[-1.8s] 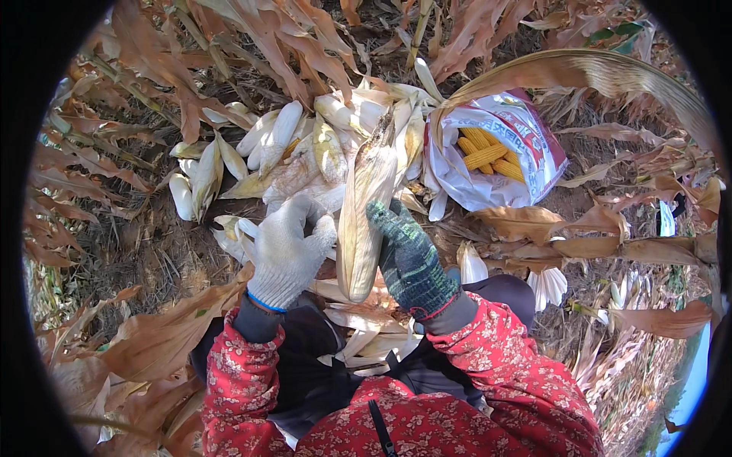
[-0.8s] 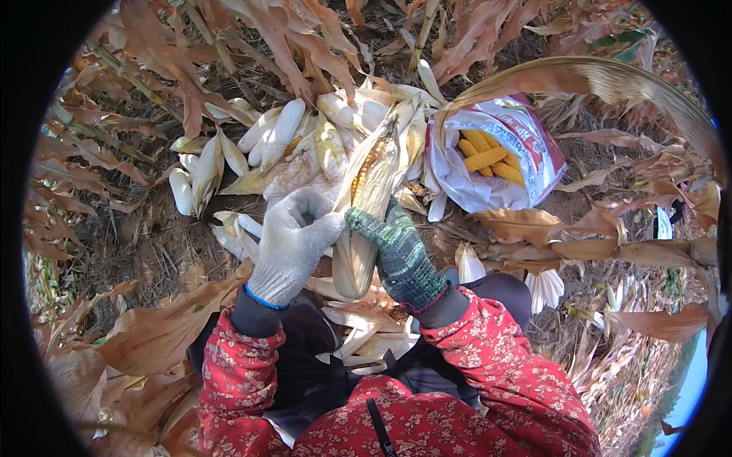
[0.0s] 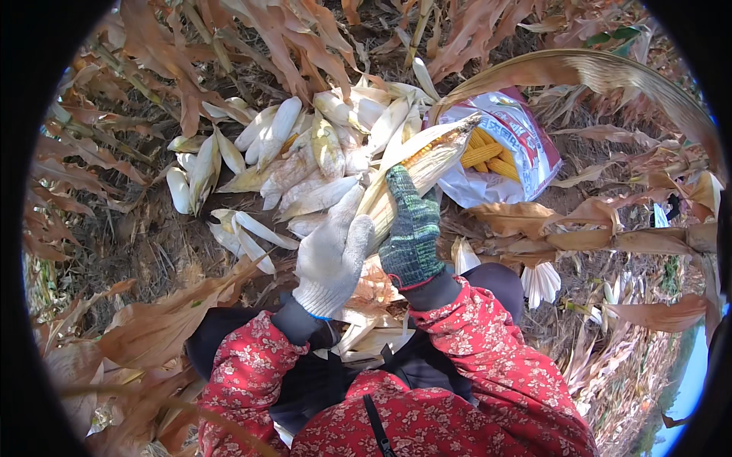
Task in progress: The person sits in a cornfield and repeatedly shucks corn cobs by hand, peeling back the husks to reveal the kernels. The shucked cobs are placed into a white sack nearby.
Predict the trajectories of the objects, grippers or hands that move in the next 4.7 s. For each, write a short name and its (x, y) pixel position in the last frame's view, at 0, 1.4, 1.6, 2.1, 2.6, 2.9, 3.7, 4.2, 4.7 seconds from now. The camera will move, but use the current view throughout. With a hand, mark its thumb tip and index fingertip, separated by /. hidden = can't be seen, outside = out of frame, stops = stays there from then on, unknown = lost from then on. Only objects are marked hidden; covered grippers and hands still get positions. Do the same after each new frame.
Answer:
ear of yellow corn: (408, 181) (373, 174) (366, 179) (364, 195) (339, 173) (384, 179) (448, 151) (482, 187) (391, 245)
pale green corn husk bunch: hidden hidden hidden hidden hidden hidden (272, 156) (222, 207) (255, 220)
left hand: (370, 224)/(358, 194) (329, 200)/(326, 188) (316, 190)/(313, 180) (327, 186)/(322, 169) (290, 183)/(303, 171) (307, 188)/(324, 178) (191, 163)/(198, 145) (129, 177)/(137, 169) (187, 161)/(190, 149)
right hand: (388, 181)/(403, 164) (356, 202)/(366, 159) (344, 199)/(355, 172) (330, 226)/(345, 178) (339, 214)/(366, 168) (352, 185)/(363, 168) (529, 155)/(495, 137) (556, 170)/(517, 153) (382, 239)/(375, 191)

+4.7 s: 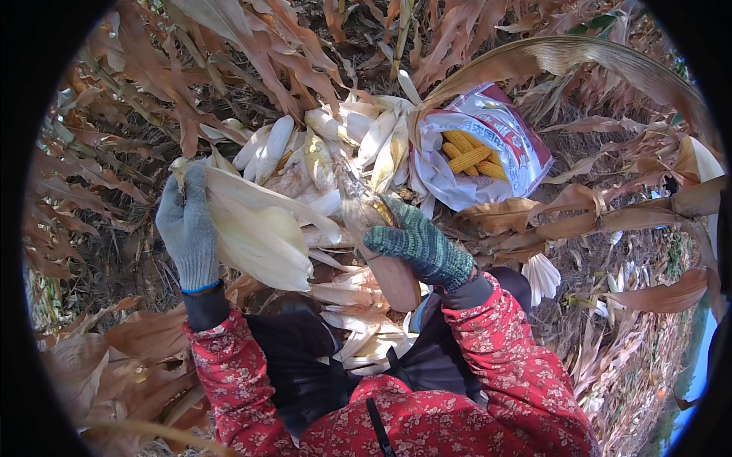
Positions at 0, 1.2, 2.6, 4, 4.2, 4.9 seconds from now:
ear of yellow corn: (380, 242) (375, 294) (409, 236) (417, 234) (422, 234) (408, 239)
pale green corn husk bunch: (254, 226) (211, 213) (330, 194) (278, 185) (208, 183) (263, 152)
left hand: (191, 172)/(194, 163) (154, 179)/(159, 172) (291, 198)/(297, 192) (235, 193)/(242, 180) (193, 191)/(200, 176) (288, 199)/(281, 195)
right hand: (370, 235)/(364, 194) (389, 330)/(357, 278) (417, 193)/(388, 191) (441, 176)/(400, 177) (455, 170)/(403, 175) (436, 177)/(388, 183)

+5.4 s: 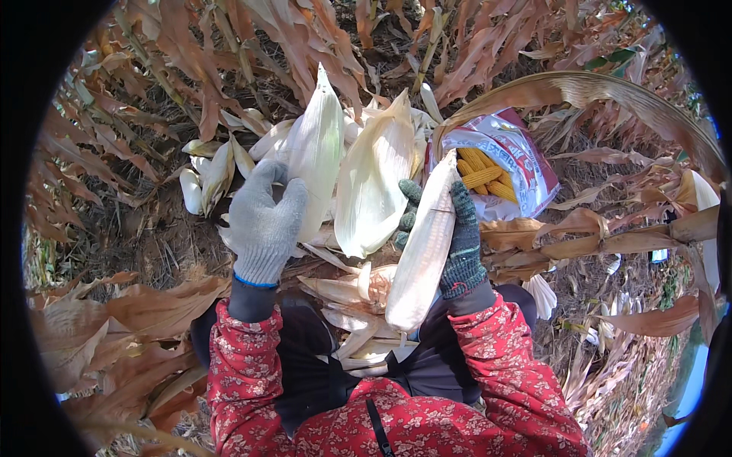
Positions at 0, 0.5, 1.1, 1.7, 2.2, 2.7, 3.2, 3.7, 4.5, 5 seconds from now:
ear of yellow corn: (424, 244) (438, 249) (439, 246) (438, 249) (423, 259) (426, 253) (429, 252) (416, 267) (408, 247) (388, 258)
pale green corn husk bunch: (313, 154) (272, 164) (266, 161) (288, 180) (328, 217) (318, 241) (314, 242) (270, 182) (350, 258) (399, 303)
cream corn husk leaf: (374, 181) (381, 181) (384, 178) (381, 180) (360, 198) (361, 203) (361, 201) (347, 226) hidden hidden
left hand: (300, 184)/(293, 181) (274, 178)/(269, 173) (216, 183)/(239, 143) (284, 183)/(282, 161) (346, 203)/(343, 206) (332, 198)/(338, 205) (329, 193)/(337, 201) (264, 167)/(270, 164) (399, 273)/(382, 242) (385, 286)/(389, 274)
right hand: (461, 186)/(408, 188) (479, 181)/(415, 184) (482, 185)/(422, 185) (480, 186)/(416, 187) (458, 195)/(395, 202) (461, 194)/(410, 197) (463, 194)/(417, 196) (417, 238)/(385, 240) (444, 194)/(424, 193) (419, 193)/(410, 184)

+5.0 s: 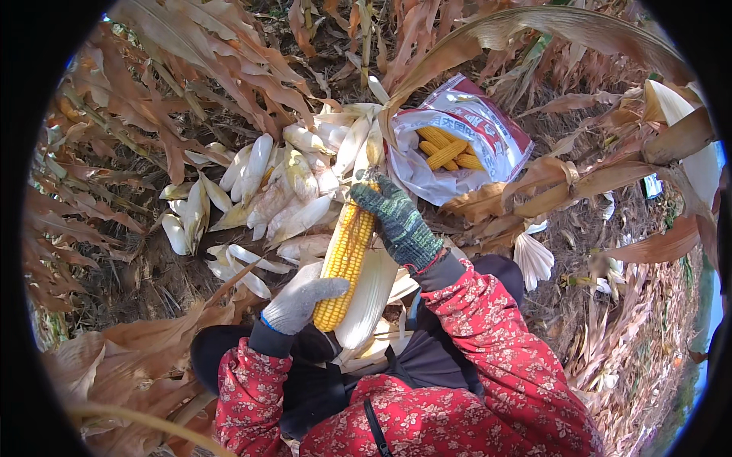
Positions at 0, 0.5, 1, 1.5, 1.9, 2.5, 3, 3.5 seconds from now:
ear of yellow corn: (345, 256) (342, 273) (345, 251) (215, 255) (157, 280) (152, 288) (163, 283) (221, 279)
pale green corn husk bunch: (366, 297) (364, 309) (315, 223) (213, 214) (166, 241) (163, 254) (163, 256) (245, 243)
left hand: (344, 283)/(353, 271) (331, 323)/(343, 290) (349, 292)/(336, 257) (201, 258)/(197, 236) (146, 277)/(141, 250) (126, 282)/(127, 268) (119, 292)/(128, 268) (223, 297)/(209, 248)
right hand: (362, 186)/(355, 179) (365, 195)/(359, 184) (369, 180)/(359, 193) (400, 164)/(389, 171) (375, 228)/(383, 209) (365, 328)/(356, 309) (352, 220)/(347, 205) (291, 266)/(282, 220)

